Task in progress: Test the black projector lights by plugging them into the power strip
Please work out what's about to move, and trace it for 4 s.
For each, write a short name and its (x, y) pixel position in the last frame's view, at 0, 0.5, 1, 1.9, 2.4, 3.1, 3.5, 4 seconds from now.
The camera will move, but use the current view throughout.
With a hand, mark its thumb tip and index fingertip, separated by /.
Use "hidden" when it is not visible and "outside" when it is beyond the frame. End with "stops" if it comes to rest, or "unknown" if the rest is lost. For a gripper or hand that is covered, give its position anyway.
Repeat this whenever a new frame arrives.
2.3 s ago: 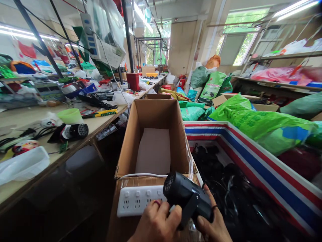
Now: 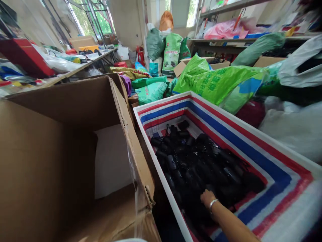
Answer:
black projector light: (202, 202) outside hidden hidden hidden hidden outside outside
right hand: (195, 200)/(196, 197) outside/(224, 220) unknown

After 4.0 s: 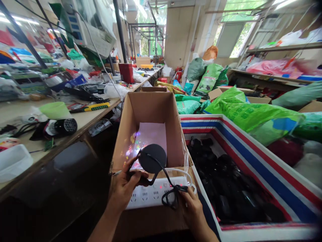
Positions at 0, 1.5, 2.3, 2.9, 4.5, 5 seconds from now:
black projector light: (152, 159) (149, 168) (150, 170) (156, 172) (178, 183) (194, 207)
left hand: (141, 170)/(137, 157) (142, 171)/(139, 167) (142, 172)/(139, 160) (142, 174)/(141, 160) (164, 196)/(163, 174) (165, 224)/(169, 178)
right hand: (181, 196)/(173, 189) (181, 196)/(175, 191) (181, 195)/(175, 191) (180, 195)/(175, 193) (191, 207)/(195, 174) (187, 225)/(205, 192)

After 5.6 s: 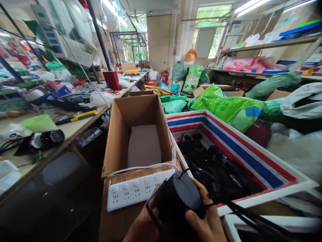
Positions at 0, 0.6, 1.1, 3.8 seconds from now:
black projector light: (178, 200) (177, 220) (180, 222) hidden
left hand: (161, 192)/(173, 184) outside/(167, 198) outside/(169, 201) unknown
right hand: (190, 208)/(188, 181) (200, 217)/(184, 204) (204, 215)/(188, 206) (217, 187)/(218, 193)

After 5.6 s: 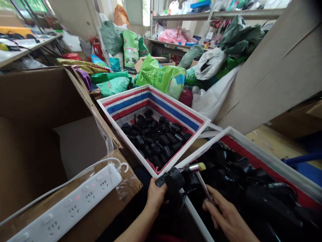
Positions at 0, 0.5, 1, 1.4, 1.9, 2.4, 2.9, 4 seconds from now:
black projector light: (173, 184) (172, 184) (172, 183) (175, 193) (176, 199) (176, 205) (172, 182) (170, 185)
small mallet with black and yellow tips: (199, 176) (201, 170) (207, 167) (210, 177) (211, 186) (209, 185) (223, 161) (206, 175)
left hand: (169, 180)/(163, 181) (168, 178)/(162, 181) (168, 178)/(162, 182) (177, 208)/(164, 182) (173, 223)/(164, 180) (155, 204)/(164, 185) (173, 196)/(163, 174) (173, 198)/(164, 182)
right hand: (207, 200)/(201, 186) (211, 196)/(205, 177) (208, 187)/(206, 177) (199, 204)/(202, 195) (186, 219)/(200, 206) (185, 223)/(193, 199) (221, 180)/(215, 179) (210, 196)/(205, 183)

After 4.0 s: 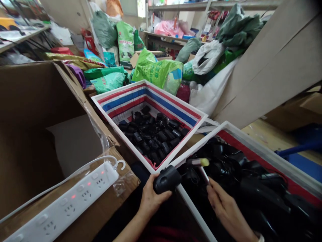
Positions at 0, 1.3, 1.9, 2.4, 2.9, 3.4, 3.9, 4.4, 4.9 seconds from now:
black projector light: (167, 180) (161, 201) (167, 198) (170, 196) (183, 191) (175, 193) (175, 192) (175, 190) (174, 187)
small mallet with black and yellow tips: (202, 169) (179, 169) (188, 168) (185, 171) hidden hidden hidden hidden (189, 215)
left hand: (169, 193)/(161, 178) (145, 179)/(163, 201) (157, 229)/(155, 174) (162, 228)/(160, 175) (182, 230)/(168, 172) (175, 197)/(164, 176) (173, 181)/(166, 177) (167, 179)/(171, 174) (179, 210)/(170, 178)
right hand: (205, 189)/(200, 177) (168, 220)/(174, 184) (181, 217)/(181, 181) (186, 216)/(179, 182) (198, 192)/(192, 218) (189, 191)/(175, 221) (184, 197)/(170, 222) (190, 197)/(181, 210) (185, 199)/(181, 196)

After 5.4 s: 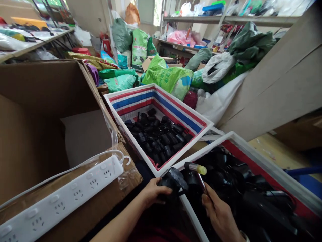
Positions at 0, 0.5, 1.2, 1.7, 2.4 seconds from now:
black projector light: (172, 184) (172, 185) (182, 190) (186, 190) (190, 207)
small mallet with black and yellow tips: (199, 177) (226, 167) (221, 185) (222, 185) (210, 171)
left hand: (171, 191)/(169, 184) (171, 194)/(170, 183) (181, 211)/(174, 175) (182, 209)/(175, 172) (182, 238)/(186, 187)
right hand: (201, 197)/(198, 182) (215, 188)/(209, 173) (200, 215)/(212, 197) (194, 216)/(210, 196) (214, 210)/(200, 185)

